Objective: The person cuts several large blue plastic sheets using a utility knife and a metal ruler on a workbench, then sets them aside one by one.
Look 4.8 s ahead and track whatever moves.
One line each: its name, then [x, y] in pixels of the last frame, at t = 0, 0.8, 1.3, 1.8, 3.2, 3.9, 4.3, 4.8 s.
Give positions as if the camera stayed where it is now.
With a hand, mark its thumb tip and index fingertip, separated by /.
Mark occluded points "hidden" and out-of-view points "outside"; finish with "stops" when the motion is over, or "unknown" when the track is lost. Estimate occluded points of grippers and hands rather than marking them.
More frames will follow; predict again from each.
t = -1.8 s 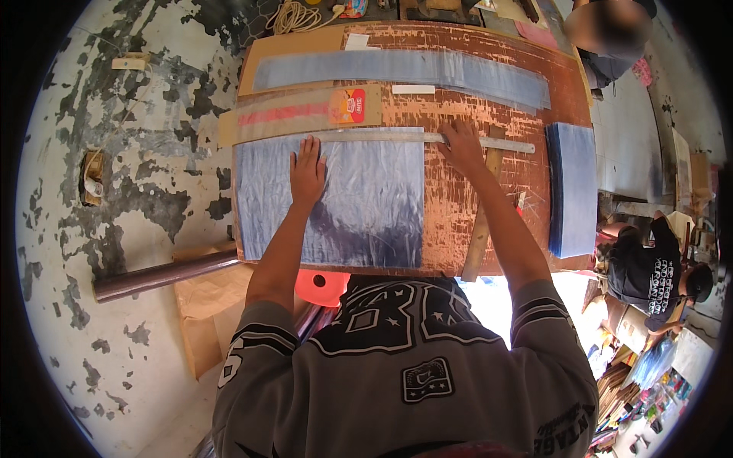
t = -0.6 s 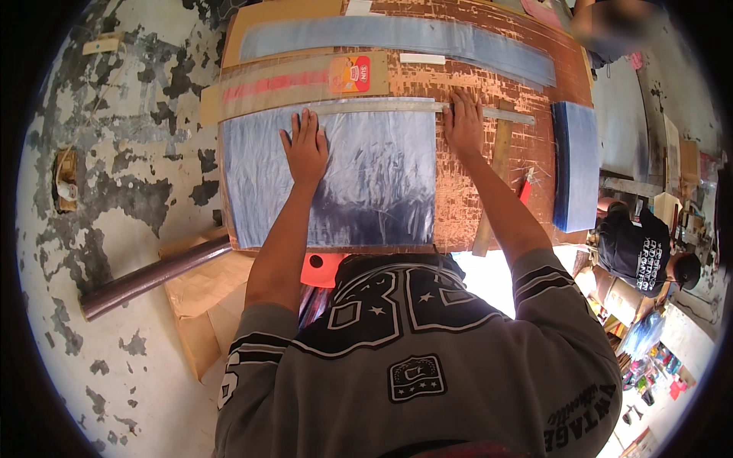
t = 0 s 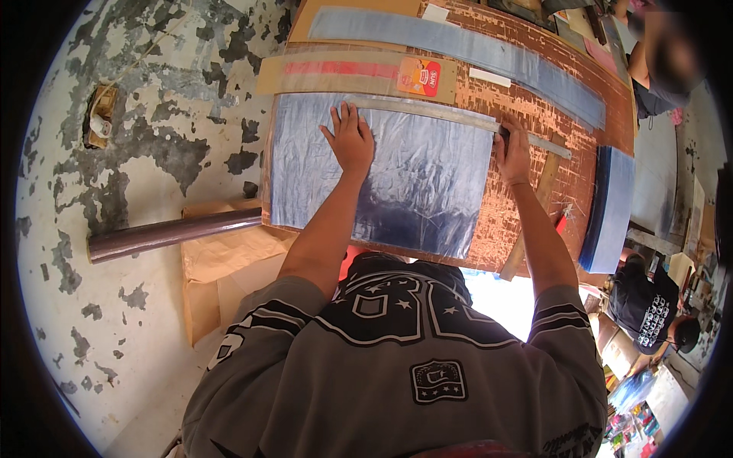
long metal ruler: [467, 119] [445, 117] [455, 120] stops
left hand: [363, 121]/[353, 105] [333, 119]/[328, 105] [345, 122]/[345, 105] stops

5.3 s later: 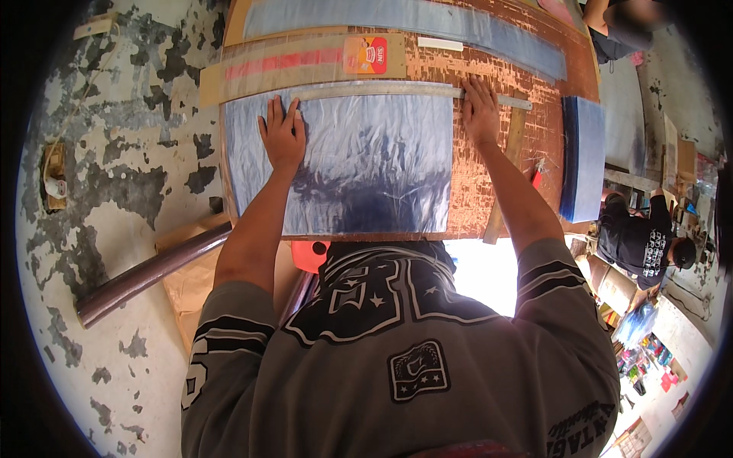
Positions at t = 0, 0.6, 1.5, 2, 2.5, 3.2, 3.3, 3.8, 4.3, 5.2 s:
red utility knife: [537, 179] [537, 179] [537, 179] [537, 185] [523, 162] [273, 120] [273, 122] [275, 124] stops
right hand: [470, 96]/[466, 80] [471, 96]/[466, 79] [488, 107]/[495, 88] [527, 183]/[540, 185] [528, 152]/[523, 157] [276, 105]/[278, 125] stops

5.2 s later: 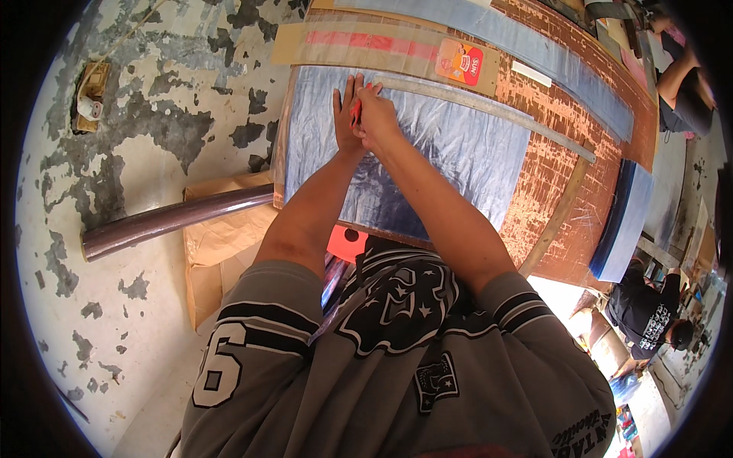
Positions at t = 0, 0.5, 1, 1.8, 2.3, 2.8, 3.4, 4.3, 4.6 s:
red utility knife: [357, 108] [358, 108] [356, 109] [358, 109] [349, 115] [354, 112] [354, 114] [501, 153] [524, 193]
right hand: [361, 88]/[352, 100] [362, 87]/[355, 102] [360, 86]/[355, 102] [362, 86]/[355, 104] [352, 93]/[347, 103] [359, 91]/[361, 99] [356, 90]/[351, 98] [490, 153]/[500, 150] [513, 184]/[518, 190]

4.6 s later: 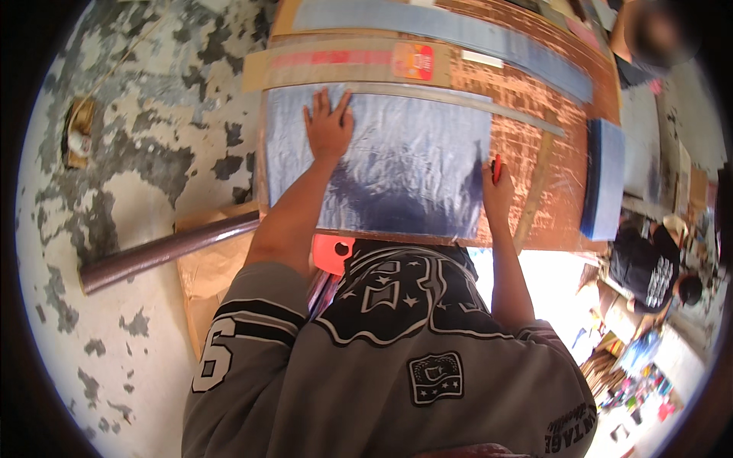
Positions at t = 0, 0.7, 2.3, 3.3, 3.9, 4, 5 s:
long metal ruler: [452, 98] [452, 98] [452, 98] [452, 98] [452, 98] [452, 98] [504, 117]
red utility knife: [497, 169] [533, 212] [530, 218] [550, 226] [564, 228] [565, 226] [550, 238]
wooden ruler: [535, 192] [536, 183] [535, 182] [544, 194] [560, 203] [560, 202] [538, 196]
large blue plastic sheet: [376, 161] [376, 161] [375, 148] [435, 161] [465, 168] [469, 170] [480, 173]
left hand: [349, 111]/[349, 91] [337, 116]/[334, 99] [267, 146]/[262, 160] [327, 146]/[324, 151] [370, 152]/[365, 152] [376, 155]/[372, 155] [431, 141]/[425, 125]
right hand: [487, 165]/[493, 171] [523, 210]/[536, 209] [515, 217]/[527, 219] [545, 226]/[546, 231] [556, 227]/[556, 234] [558, 226]/[558, 232] [545, 236]/[543, 239]

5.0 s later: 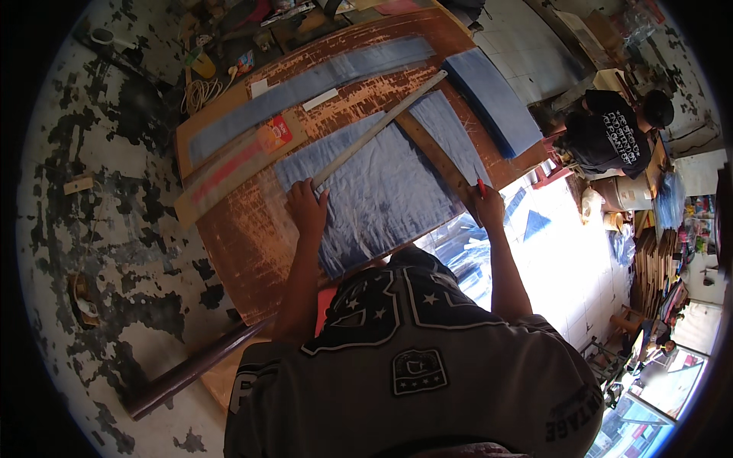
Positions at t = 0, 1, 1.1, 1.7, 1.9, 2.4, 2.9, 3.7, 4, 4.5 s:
long metal ruler: [380, 126] [238, 142] [230, 141] [176, 240] [204, 236] [264, 236] [317, 234] [413, 225] [406, 226] [396, 220]
red utility knife: [481, 187] [448, 140] [446, 137] [431, 114] [414, 112] [394, 111] stops
wooden ruler: [441, 163] [391, 129] [388, 127] [377, 111] [371, 110] [376, 110] [383, 110] stops
left hand: [322, 188]/[309, 180] [270, 231]/[270, 236] [267, 233]/[267, 237] [293, 229]/[290, 226] [311, 225]/[307, 221] [318, 218]/[316, 216] [356, 229]/[359, 229] [387, 245]/[384, 233] [380, 246]/[377, 235] [368, 245]/[364, 234]
right hand: [471, 188]/[476, 192] [437, 143]/[445, 143] [435, 140]/[443, 140] [425, 114]/[430, 108] [410, 116]/[416, 106] [395, 119]/[399, 107] [392, 201]/[386, 207] [487, 178]/[491, 178] stops

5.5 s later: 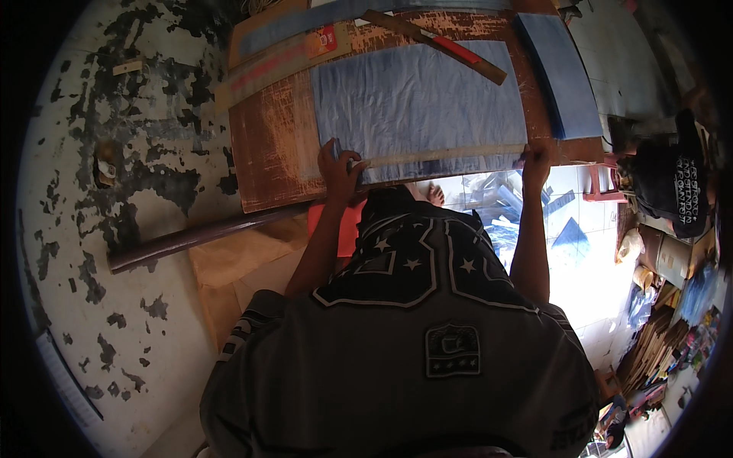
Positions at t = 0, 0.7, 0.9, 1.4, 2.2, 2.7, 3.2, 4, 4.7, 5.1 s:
long metal ruler: [424, 157] [425, 157] [432, 157] [427, 156] [432, 157] [431, 156] [439, 145] [435, 147] stops
large blue plastic sheet: [417, 110] [417, 110] [417, 110] [417, 110] [417, 110] [429, 106] [428, 100] stops
left hand: [365, 163]/[356, 158] [367, 163]/[350, 139] [367, 164]/[351, 134] [364, 165]/[336, 131] [360, 165]/[334, 130] [360, 164]/[333, 131] [372, 163]/[340, 131] [379, 161]/[346, 127] [379, 159]/[349, 127] [382, 161]/[361, 120]
right hand: [528, 145]/[530, 151] [527, 147]/[530, 152] [529, 149]/[534, 152] [527, 153]/[535, 157] [521, 167]/[524, 168] [525, 163]/[525, 166] [537, 129]/[542, 133] [536, 126]/[543, 129] [537, 128]/[545, 132] [536, 125]/[545, 126]

